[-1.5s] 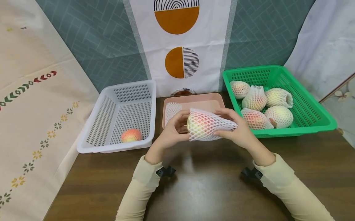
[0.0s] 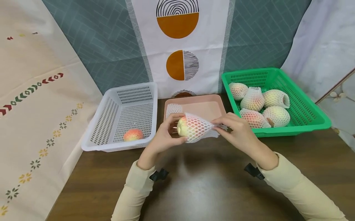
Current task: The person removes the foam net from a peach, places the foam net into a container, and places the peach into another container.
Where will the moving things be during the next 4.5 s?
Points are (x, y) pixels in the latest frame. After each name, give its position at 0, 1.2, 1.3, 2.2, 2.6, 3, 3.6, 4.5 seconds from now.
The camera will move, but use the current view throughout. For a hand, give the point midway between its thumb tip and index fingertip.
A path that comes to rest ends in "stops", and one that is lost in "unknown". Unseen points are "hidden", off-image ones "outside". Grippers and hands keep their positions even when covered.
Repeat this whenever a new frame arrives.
yellow-pink peach: (190, 128) (154, 117) (148, 116) (114, 117) (110, 122) (109, 126) (112, 132) (115, 132)
white foam net: (201, 128) (196, 110) (197, 108) (196, 101) (195, 103) (194, 107) (190, 110) (187, 112)
left hand: (185, 127) (147, 118) (141, 117) (108, 118) (105, 121) (104, 125) (109, 130) (113, 129)
right hand: (212, 127) (211, 110) (211, 107) (203, 102) (202, 105) (200, 109) (194, 112) (190, 117)

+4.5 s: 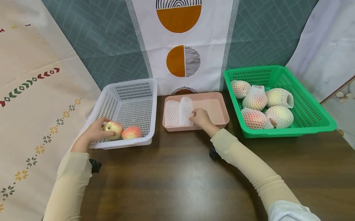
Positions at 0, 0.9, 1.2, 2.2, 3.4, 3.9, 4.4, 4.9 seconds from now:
left hand: (111, 127) (115, 127) (115, 125) (132, 101) (206, 97) (226, 108) (238, 114) (239, 115)
right hand: (190, 116) (190, 116) (191, 115) (193, 100) (256, 84) (268, 93) (258, 105) (254, 112)

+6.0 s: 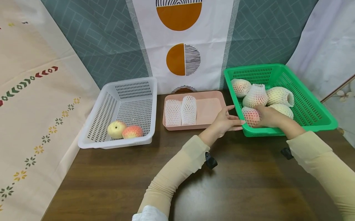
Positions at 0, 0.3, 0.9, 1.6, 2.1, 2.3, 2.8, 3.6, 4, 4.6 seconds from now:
red-yellow peach: (252, 117) (253, 116) (254, 113) (256, 109) (258, 106) (257, 103) (244, 109) (222, 120) (214, 122) (207, 121)
white foam net: (251, 117) (252, 116) (253, 113) (254, 109) (256, 107) (254, 103) (242, 109) (222, 120) (215, 122) (208, 122)
left hand: (239, 114) (239, 113) (239, 114) (239, 114) (233, 115) (227, 112) (217, 110) (216, 121) (208, 122) (202, 122)
right hand: (252, 117) (252, 118) (251, 113) (253, 107) (255, 104) (254, 101) (243, 104) (225, 116) (218, 116) (211, 121)

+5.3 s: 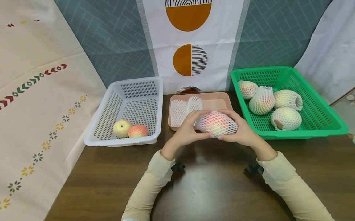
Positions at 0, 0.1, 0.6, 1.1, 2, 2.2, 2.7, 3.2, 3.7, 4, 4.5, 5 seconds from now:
red-yellow peach: (216, 123) (216, 123) (219, 122) (218, 122) (215, 122) (214, 122) (212, 119) (210, 121) (207, 121) (210, 123) (210, 125) (206, 124)
left hand: (210, 124) (210, 124) (195, 116) (198, 120) (200, 123) (199, 122) (199, 119) (201, 120) (198, 120) (202, 123) stops
right hand: (218, 124) (218, 124) (222, 122) (222, 122) (222, 121) (222, 121) (222, 119) (223, 122) (226, 117) (225, 124) (226, 126) (229, 125)

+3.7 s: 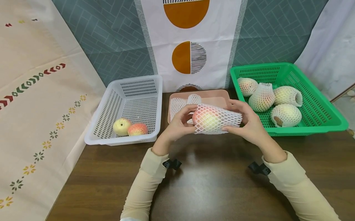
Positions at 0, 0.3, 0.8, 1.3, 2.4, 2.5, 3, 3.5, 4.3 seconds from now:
red-yellow peach: (206, 118) (209, 121) (209, 123) (205, 122) (174, 105) (170, 104) (150, 99) (140, 98) (139, 108)
white foam net: (216, 119) (218, 122) (217, 124) (217, 123) (212, 105) (213, 103) (216, 99) (214, 98) (213, 106)
left hand: (198, 118) (201, 121) (201, 122) (201, 122) (169, 104) (164, 103) (144, 97) (137, 96) (137, 107)
right hand: (225, 115) (224, 122) (225, 123) (228, 122) (229, 103) (229, 102) (230, 98) (225, 98) (222, 105)

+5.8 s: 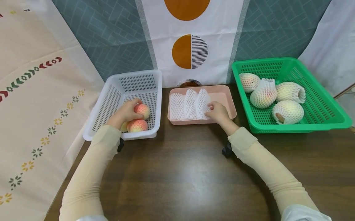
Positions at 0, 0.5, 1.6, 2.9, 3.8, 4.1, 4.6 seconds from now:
left hand: (142, 110) (143, 109) (138, 103) (182, 82) (229, 93) (239, 100) (247, 111)
right hand: (206, 109) (205, 111) (208, 107) (249, 77) (274, 73) (277, 67) (275, 66)

